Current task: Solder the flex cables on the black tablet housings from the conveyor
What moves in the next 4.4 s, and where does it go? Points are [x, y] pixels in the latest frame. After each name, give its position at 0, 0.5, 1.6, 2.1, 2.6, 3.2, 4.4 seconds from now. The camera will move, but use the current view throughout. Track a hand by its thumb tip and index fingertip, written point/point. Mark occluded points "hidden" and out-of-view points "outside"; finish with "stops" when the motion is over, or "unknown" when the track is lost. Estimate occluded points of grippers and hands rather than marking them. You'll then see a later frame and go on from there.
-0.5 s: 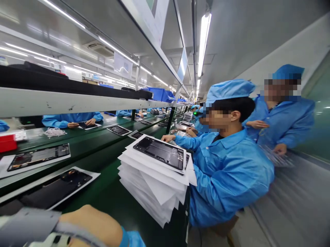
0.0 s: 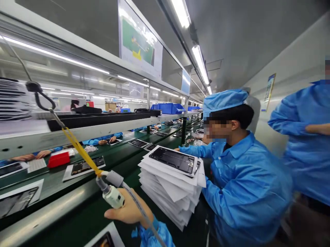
white corded electric screwdriver: [112, 196] [113, 203] outside outside outside outside outside
right hand: [112, 193]/[114, 185] [92, 229]/[100, 216] outside outside outside outside outside

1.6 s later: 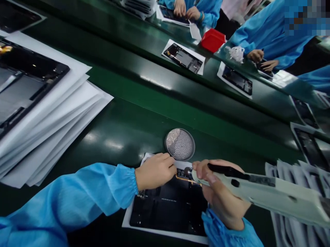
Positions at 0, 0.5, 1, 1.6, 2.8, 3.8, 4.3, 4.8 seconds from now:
white corded electric screwdriver: [260, 192] [247, 184] [239, 183] [234, 183] [230, 154] [241, 182] [230, 179] [229, 180]
left hand: [173, 171]/[170, 171] [175, 173]/[169, 173] [174, 177]/[166, 177] [175, 177]/[166, 176] [178, 189]/[174, 175] [173, 179]/[169, 176] stops
right hand: [209, 172]/[214, 163] [201, 169]/[205, 162] [196, 168]/[200, 160] [191, 170]/[194, 164] [192, 145]/[197, 139] [204, 167]/[212, 157] [189, 168]/[194, 158] [188, 168]/[192, 161]

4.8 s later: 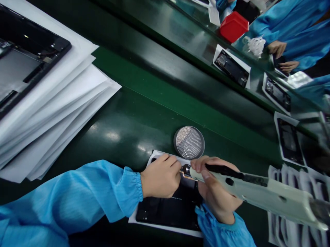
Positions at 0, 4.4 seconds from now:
white corded electric screwdriver: [255, 191] [296, 174]
left hand: [180, 177]/[173, 175] [201, 215]/[203, 215]
right hand: [202, 171]/[209, 164] [263, 163]/[261, 148]

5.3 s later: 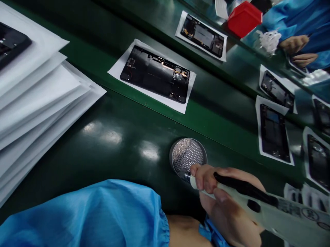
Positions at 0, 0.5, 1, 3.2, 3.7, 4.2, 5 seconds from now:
white corded electric screwdriver: [266, 213] [263, 212] [300, 237] outside outside hidden hidden
black tablet housing on white sheet: [274, 132] [274, 132] [274, 132] hidden [234, 208] [182, 236] [171, 232]
right hand: [215, 185]/[227, 174] [213, 186]/[226, 173] [277, 222]/[285, 199] outside unknown

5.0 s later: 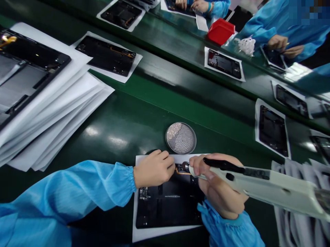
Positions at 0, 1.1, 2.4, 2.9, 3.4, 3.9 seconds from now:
white corded electric screwdriver: [258, 184] [239, 180] [235, 177] [246, 152] [237, 146] [236, 146]
left hand: [173, 169]/[170, 167] [174, 186]/[173, 169] [175, 187]/[172, 169] [173, 186]/[176, 170] [174, 187]/[177, 170] [176, 191]/[177, 168]
right hand: [206, 169]/[212, 157] [200, 170]/[204, 156] [190, 166]/[195, 159] [208, 148]/[215, 137] [197, 144]/[201, 131] [195, 145]/[199, 134]

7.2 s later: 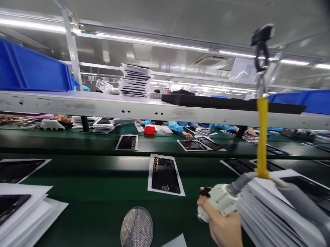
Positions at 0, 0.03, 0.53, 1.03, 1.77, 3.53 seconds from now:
white corded electric screwdriver: [219, 200] [222, 201] [210, 196] [203, 194] [196, 193] [185, 194]
black tablet housing on white sheet: hidden hidden [112, 173] [105, 168] stops
black tablet housing on white sheet: [165, 175] [165, 175] [165, 175] [165, 175] [154, 171] hidden
right hand: [200, 196]/[204, 194] [202, 196]/[207, 193] [196, 192]/[197, 194] [188, 190]/[191, 186] [183, 192]/[185, 185] [175, 193]/[175, 187]

